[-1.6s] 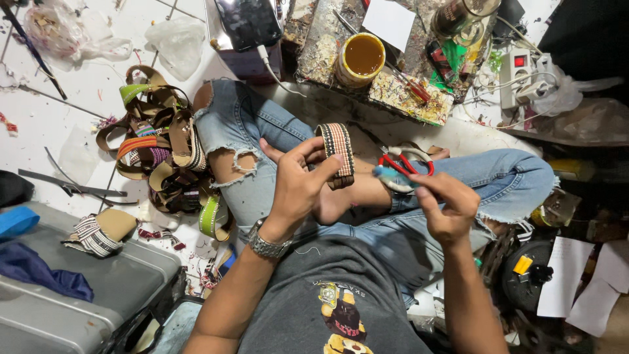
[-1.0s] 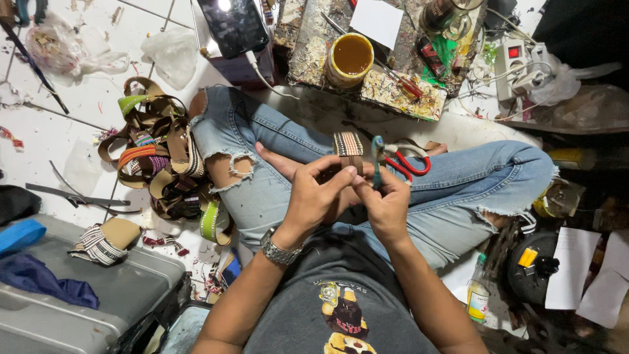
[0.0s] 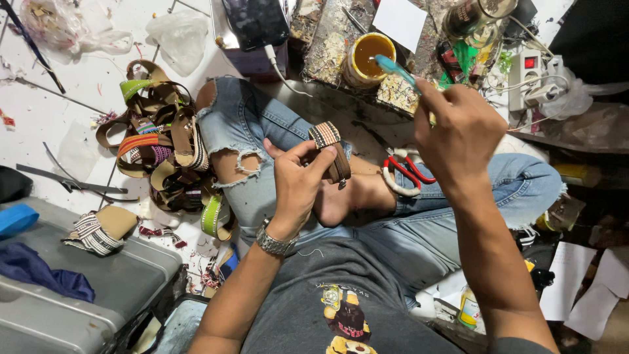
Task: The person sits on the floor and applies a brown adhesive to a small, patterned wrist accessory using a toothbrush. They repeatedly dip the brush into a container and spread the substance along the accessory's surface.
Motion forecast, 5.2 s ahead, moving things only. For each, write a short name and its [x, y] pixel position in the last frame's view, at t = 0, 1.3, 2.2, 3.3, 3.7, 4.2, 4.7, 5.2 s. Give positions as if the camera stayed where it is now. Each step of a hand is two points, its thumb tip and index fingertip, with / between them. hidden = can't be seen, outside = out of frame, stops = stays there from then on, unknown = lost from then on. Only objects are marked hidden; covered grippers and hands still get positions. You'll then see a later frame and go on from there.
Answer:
brown zippered patterned band: [332, 152] [345, 163] [347, 163] [346, 164] [346, 165] [339, 161] stops
teal toothbrush: [405, 76] [390, 164] [397, 173] [391, 174] [393, 175] [425, 159] [473, 125] [447, 144]
left hand: [332, 149]/[331, 148] [346, 153]/[340, 163] [347, 154]/[343, 162] [348, 152]/[345, 160] [348, 152]/[344, 161] [337, 150]/[334, 155] stops
right hand: [425, 96]/[419, 87] [397, 174]/[397, 162] [410, 182]/[408, 171] [410, 179]/[409, 174] [411, 181]/[409, 176] [431, 169]/[426, 159] [480, 139]/[480, 132] [450, 162]/[452, 152]

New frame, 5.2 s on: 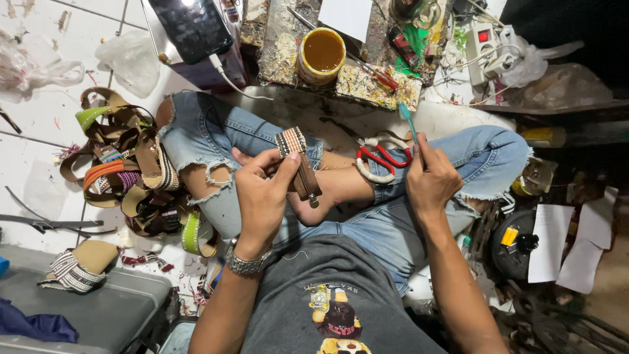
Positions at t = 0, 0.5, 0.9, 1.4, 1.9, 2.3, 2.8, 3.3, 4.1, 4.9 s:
brown zippered patterned band: [299, 163] [303, 158] [305, 153] [304, 148] [297, 151] [296, 151] [297, 156] [307, 165] stops
teal toothbrush: [411, 128] [408, 146] [390, 148] [337, 149] [356, 72] [349, 70] [362, 108] [354, 161] [354, 165] [354, 172]
left hand: [296, 153]/[297, 157] [299, 152]/[302, 154] [306, 154]/[303, 153] [314, 158]/[310, 149] [295, 148]/[292, 146] [294, 148]/[291, 146] [295, 146]/[293, 146] [305, 152]/[304, 155] stops
right hand: [416, 145]/[417, 135] [425, 166]/[417, 157] [404, 167]/[388, 161] [318, 172]/[320, 161] [370, 91]/[367, 76] [366, 83]/[361, 76] [377, 122]/[374, 109] [363, 167]/[358, 157] [367, 169]/[364, 162] [373, 176]/[370, 169]

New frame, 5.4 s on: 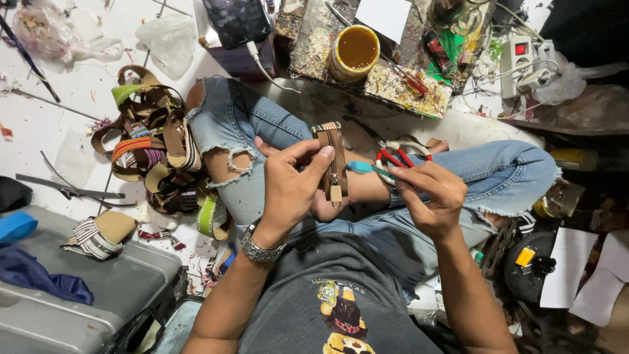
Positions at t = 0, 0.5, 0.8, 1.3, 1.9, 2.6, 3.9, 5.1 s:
brown zippered patterned band: [332, 161] [335, 163] [334, 165] [332, 163] [330, 154] [320, 144] [337, 155] [333, 154]
teal toothbrush: [377, 171] [379, 151] [381, 165] [378, 172] [400, 89] [392, 68] [380, 156] [388, 158]
left hand: [330, 148]/[329, 148] [334, 149]/[333, 149] [335, 149]/[333, 151] [333, 148]/[332, 150] [329, 148]/[329, 145] [325, 146]/[319, 130] [341, 151]/[336, 141] [340, 151]/[331, 139]
right hand: [395, 178]/[391, 170] [395, 159]/[392, 152] [400, 170]/[397, 164] [399, 178]/[395, 171] [418, 110]/[417, 99] [408, 83]/[412, 88] [387, 164]/[382, 153] [404, 164]/[397, 153]

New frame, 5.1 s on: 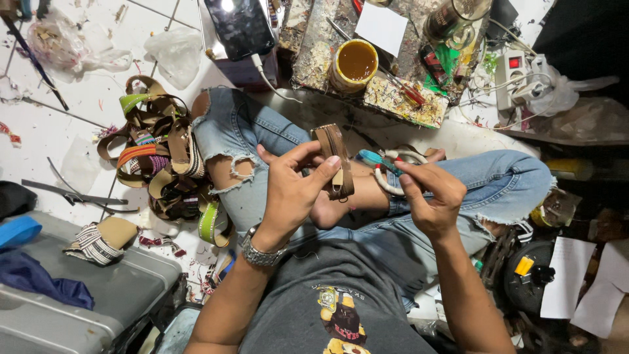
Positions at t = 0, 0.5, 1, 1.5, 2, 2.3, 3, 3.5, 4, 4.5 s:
brown zippered patterned band: [334, 161] [337, 161] [338, 166] [339, 169] [340, 170] [336, 168] [336, 158] [340, 151] [330, 148] [327, 148]
teal toothbrush: [387, 165] [381, 172] [386, 158] [386, 154] [384, 156] [383, 173] [398, 178] [383, 166] [392, 106] [383, 81]
left hand: [341, 158]/[332, 147] [341, 159]/[334, 148] [344, 164]/[335, 154] [348, 169]/[339, 159] [346, 170]/[338, 157] [343, 168]/[332, 155] [338, 153]/[332, 138] [349, 164]/[342, 146] [328, 149]/[327, 150] [328, 150]/[324, 154]
right hand: [403, 171]/[395, 161] [400, 177]/[396, 170] [401, 164]/[398, 156] [405, 162]/[401, 154] [405, 163]/[399, 157] [404, 176]/[398, 169] [394, 198]/[380, 177] [355, 176]/[357, 172] [407, 127]/[402, 111] [399, 98]/[393, 91]

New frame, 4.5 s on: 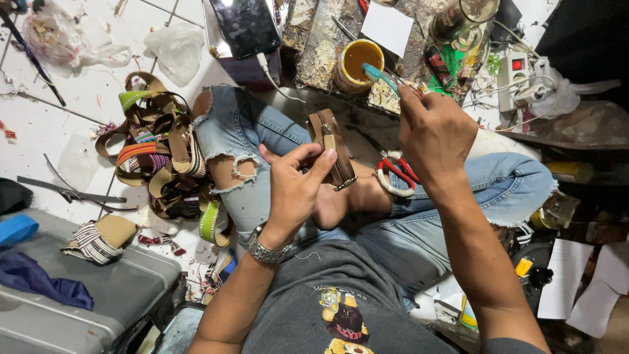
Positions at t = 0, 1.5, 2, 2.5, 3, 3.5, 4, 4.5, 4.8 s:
brown zippered patterned band: [332, 149] [340, 166] stops
teal toothbrush: [389, 83] [386, 163] [388, 182] [390, 170] [386, 174] [387, 171] [386, 173] [386, 187] [387, 174]
left hand: [333, 152]/[329, 156] [340, 158]/[334, 164] [340, 158]/[336, 163] [346, 162]/[339, 165] [343, 161]/[339, 165] [342, 160]/[338, 165] [343, 162]/[339, 164] [339, 159]/[334, 152] [338, 159]/[335, 152]
right hand: [405, 99]/[399, 92] [395, 169]/[393, 159] [407, 189]/[402, 179] [407, 174]/[406, 169] [404, 179]/[400, 172] [405, 177]/[400, 170] [404, 180]/[400, 173] [407, 192]/[402, 184] [406, 182]/[404, 175]

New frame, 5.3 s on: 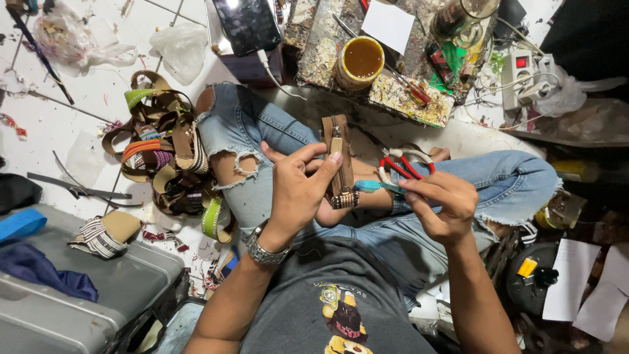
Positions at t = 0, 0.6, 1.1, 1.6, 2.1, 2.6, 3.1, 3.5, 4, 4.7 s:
teal toothbrush: [385, 187] [387, 182] [416, 151] [397, 83] [389, 79] [396, 86] [387, 169] [387, 166] [390, 167] [395, 170]
right hand: [406, 190]/[402, 184] [409, 188]/[404, 180] [430, 160]/[423, 150] [413, 98]/[413, 94] [407, 93]/[405, 89] [411, 101]/[410, 98] [394, 177]/[391, 167] [397, 174]/[393, 165] [404, 173]/[402, 164] [414, 178]/[411, 170]

